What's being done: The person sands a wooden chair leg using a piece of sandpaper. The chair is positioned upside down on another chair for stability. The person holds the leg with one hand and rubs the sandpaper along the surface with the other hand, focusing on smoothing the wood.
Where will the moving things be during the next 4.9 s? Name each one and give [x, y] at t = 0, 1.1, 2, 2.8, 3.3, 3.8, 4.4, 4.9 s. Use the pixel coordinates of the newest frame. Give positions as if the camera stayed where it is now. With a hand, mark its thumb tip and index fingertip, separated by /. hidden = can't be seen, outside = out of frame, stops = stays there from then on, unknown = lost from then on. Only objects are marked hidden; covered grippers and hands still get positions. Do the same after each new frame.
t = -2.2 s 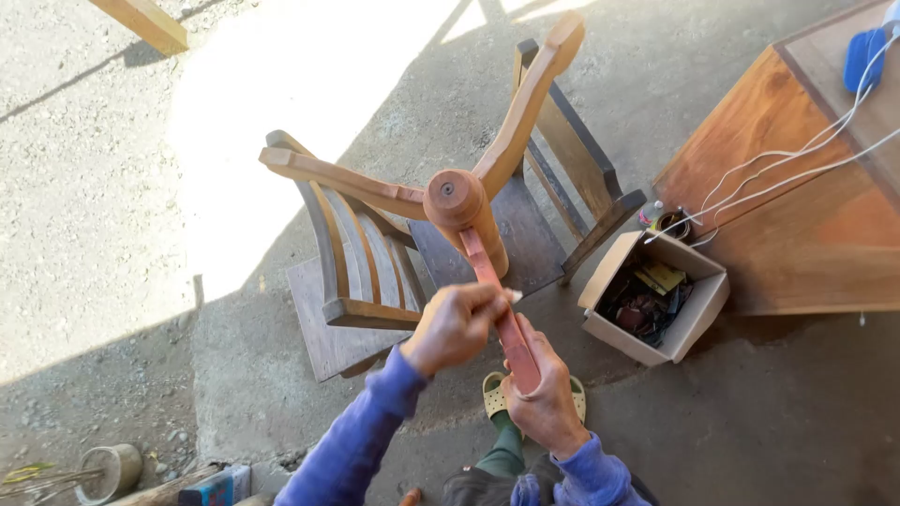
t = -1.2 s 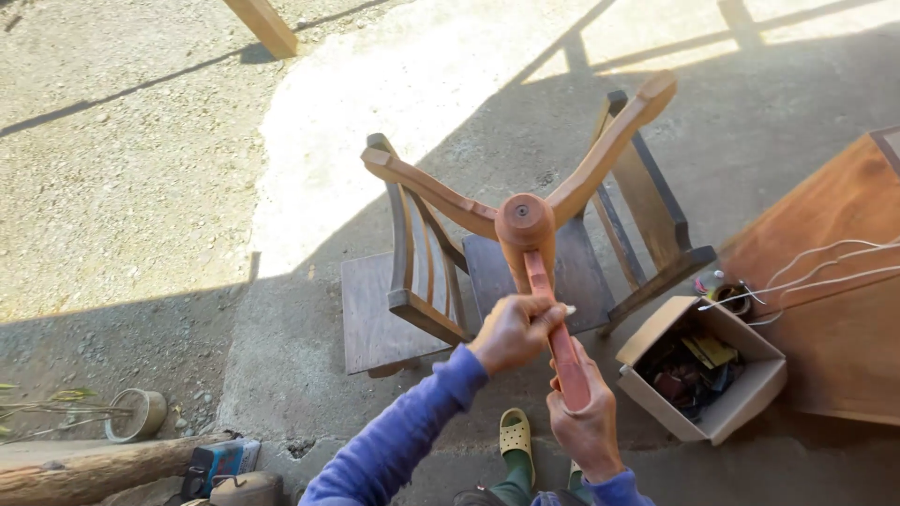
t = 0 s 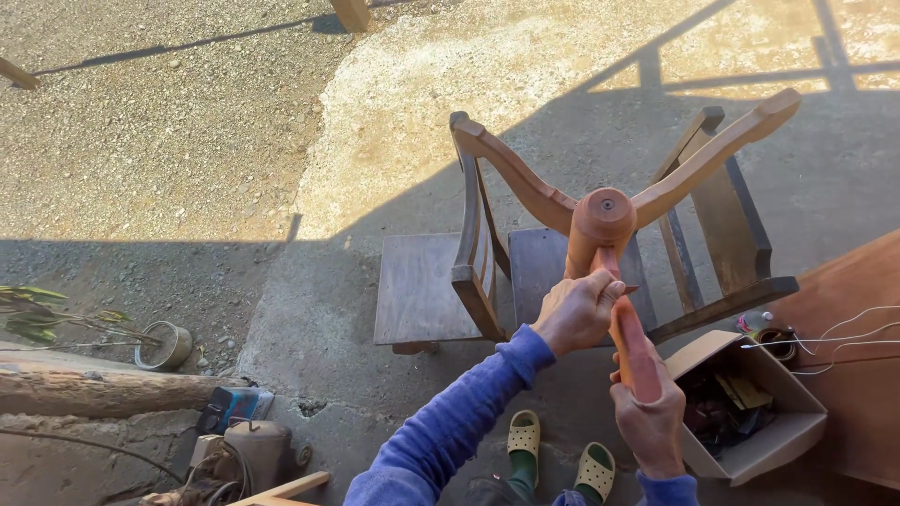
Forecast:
three-legged wooden pedestal base: [603, 225] [604, 230] [604, 234] [602, 221] [612, 238] [620, 245] [580, 202] [572, 191]
small piece of sandpaper: [626, 290] [632, 344] [646, 334] [632, 304] [622, 310] [604, 294] [582, 268] [583, 284]
left hand: [624, 295]/[617, 302] [651, 355]/[629, 349] [655, 345]/[628, 343] [646, 311]/[620, 314] [620, 305]/[606, 317] [606, 293]/[593, 308] [585, 262]/[570, 279] [585, 287]/[574, 298]
right hand: [615, 384]/[634, 330] [622, 389]/[632, 350] [619, 388]/[633, 346] [611, 375]/[626, 329] [618, 402]/[642, 342] [652, 368]/[610, 364] [640, 269]/[639, 244] [557, 222]/[578, 143]

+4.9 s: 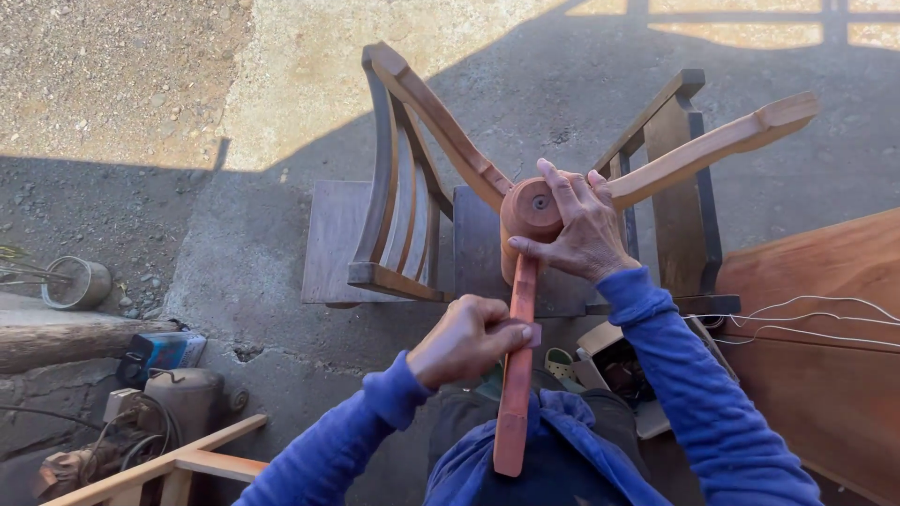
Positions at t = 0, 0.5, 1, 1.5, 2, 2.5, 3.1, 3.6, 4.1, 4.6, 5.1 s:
three-legged wooden pedestal base: [533, 215] [540, 213] [538, 219] [541, 226] [541, 225] [553, 233] [540, 222] [540, 232] [546, 236] stops
small piece of sandpaper: [530, 335] [525, 354] [545, 393] [545, 369] [547, 339] [546, 303] [525, 303] [530, 295] [538, 291] [547, 286] [540, 292]
left hand: [531, 343]/[520, 346] [524, 363]/[510, 367] [545, 398]/[542, 389] [542, 363]/[526, 364] [542, 341]/[531, 339] [549, 304]/[530, 309] [529, 310]/[529, 315] [531, 301]/[520, 299] [523, 309]/[541, 283] [527, 294]/[544, 282] [527, 300]/[543, 292]
right hand: [513, 247]/[546, 159] [515, 236]/[545, 181] [520, 240]/[545, 188] [522, 241]/[547, 193] [522, 242]/[549, 188] [611, 308]/[611, 303] [564, 347]/[519, 359] [559, 354]/[515, 362] [533, 322]/[533, 294] stops

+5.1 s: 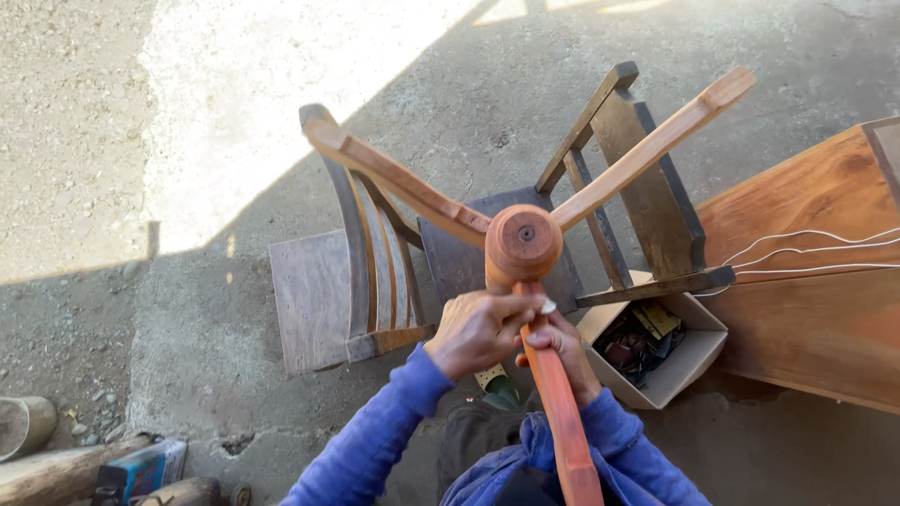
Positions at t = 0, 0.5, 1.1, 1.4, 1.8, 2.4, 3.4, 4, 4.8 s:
small piece of sandpaper: [544, 305] [543, 292] [527, 320] [534, 289] [532, 279] [536, 280] [529, 278] [533, 282] [536, 295]
left hand: [535, 317]/[546, 304] [532, 308]/[540, 286] [523, 345]/[520, 318] [530, 309]/[529, 287] [526, 301]/[530, 285] [528, 301]/[533, 285] [522, 299]/[526, 286] [526, 302]/[529, 286] [527, 305]/[530, 290]
right hand: [538, 337]/[525, 301] [551, 328]/[540, 296] [509, 229]/[514, 197] [503, 231]/[514, 196] stops

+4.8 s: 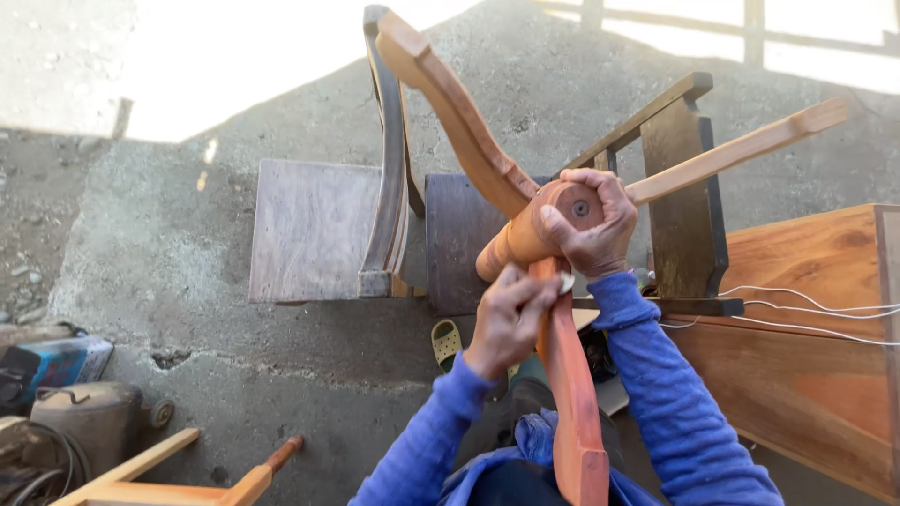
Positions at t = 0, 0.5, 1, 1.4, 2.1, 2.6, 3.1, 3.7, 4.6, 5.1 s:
three-legged wooden pedestal base: [558, 222] [559, 218] [556, 218] [553, 220] [553, 216] [551, 218] [551, 217] [550, 213] [518, 207] [516, 205]
small piece of sandpaper: [562, 282] [563, 270] [561, 283] [557, 290] [560, 305] [563, 310] [543, 357] [546, 316] [521, 254] [529, 271]
left hand: [550, 289]/[558, 275] [549, 287]/[555, 275] [548, 290]/[554, 275] [545, 293]/[553, 280] [540, 316]/[549, 299] [548, 321]/[559, 308] [530, 369]/[545, 359] [527, 335]/[542, 320] [523, 282]/[523, 268] [518, 298]/[519, 289]
right hand: [549, 206]/[570, 176] [549, 204]/[571, 177] [546, 203]/[569, 173] [544, 203]/[566, 174] [542, 205]/[563, 175] [542, 207]/[561, 177] [543, 205]/[562, 178] [540, 198]/[562, 172] [516, 230]/[524, 174] [518, 228]/[524, 177]

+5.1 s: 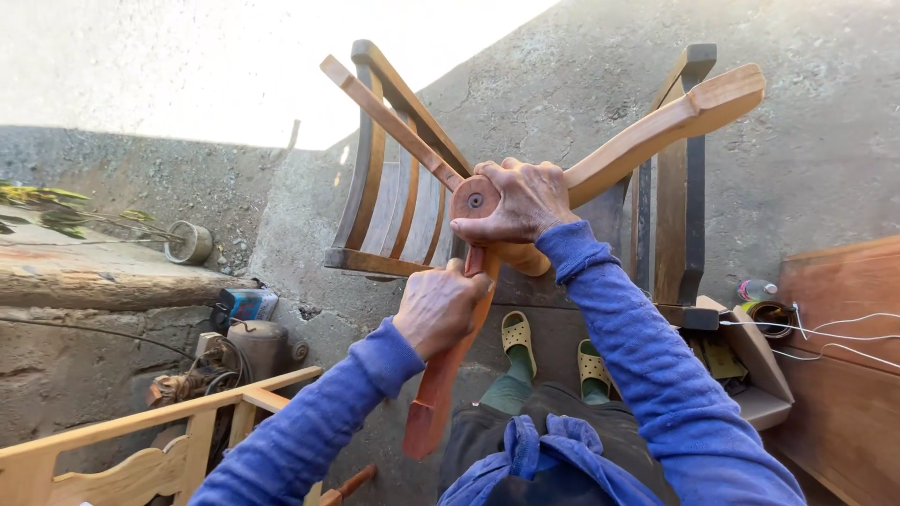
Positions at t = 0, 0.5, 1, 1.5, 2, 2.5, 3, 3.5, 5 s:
three-legged wooden pedestal base: [480, 207] [480, 204] [477, 207] [488, 232] [488, 232] [488, 232] [488, 232] [488, 232] [498, 215]
small piece of sandpaper: [475, 270] [479, 286] [484, 303] [503, 296] [504, 356] [498, 391] [480, 457] [496, 451] [493, 333]
left hand: [475, 295]/[481, 287] [475, 316]/[472, 311] [482, 311]/[465, 313] [496, 324]/[480, 309] [506, 415]/[480, 371] [479, 462]/[462, 413] [442, 496]/[427, 481] outside/[467, 488] [448, 372]/[465, 330]
right hand: [458, 231]/[481, 179] [458, 232]/[483, 180] [458, 232]/[479, 176] [503, 310]/[486, 289] [516, 352]/[495, 327] [509, 401]/[503, 370] [500, 451]/[487, 424] [502, 444]/[508, 436] [491, 350]/[489, 315]

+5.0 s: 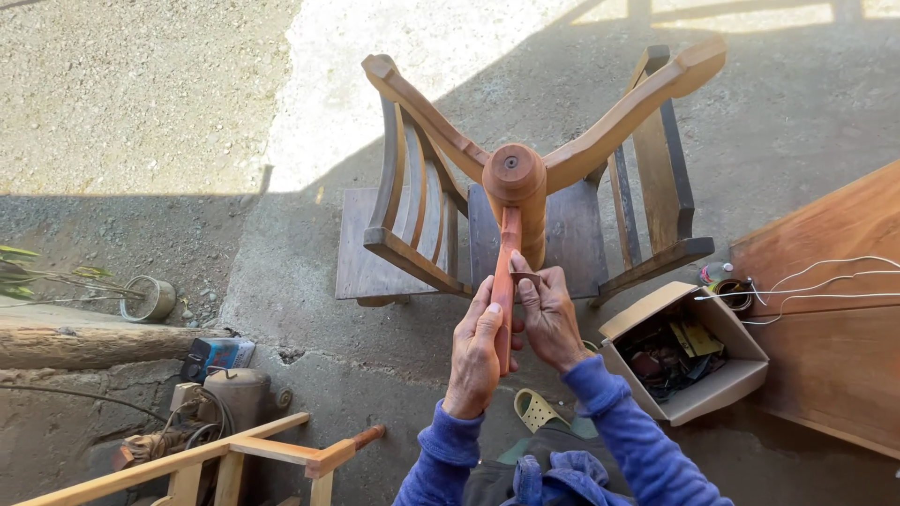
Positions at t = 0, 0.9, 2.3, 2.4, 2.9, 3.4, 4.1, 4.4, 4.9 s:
three-legged wooden pedestal base: [515, 180] [514, 188] [527, 194] [532, 196] [520, 190] [522, 180] [527, 177] [528, 180] [534, 176]
small piece of sandpaper: [525, 277] [505, 320] [512, 289] [518, 268] [509, 291] [509, 304] [528, 272] [533, 270] [536, 268]
left hand: [492, 308]/[498, 278] [479, 310]/[490, 284] [486, 308]/[493, 283] [487, 308]/[494, 284] [490, 305]/[499, 279] [489, 294]/[496, 267] [508, 291]/[510, 262] [516, 289]/[514, 263] [517, 259]/[525, 257]
right hand: [525, 291]/[518, 263] [521, 331]/[499, 316] [528, 296]/[507, 289] [531, 278]/[511, 274] [526, 302]/[510, 290] [522, 306]/[509, 295] [544, 286]/[531, 288] [550, 286]/[534, 286] [550, 278]/[532, 277]

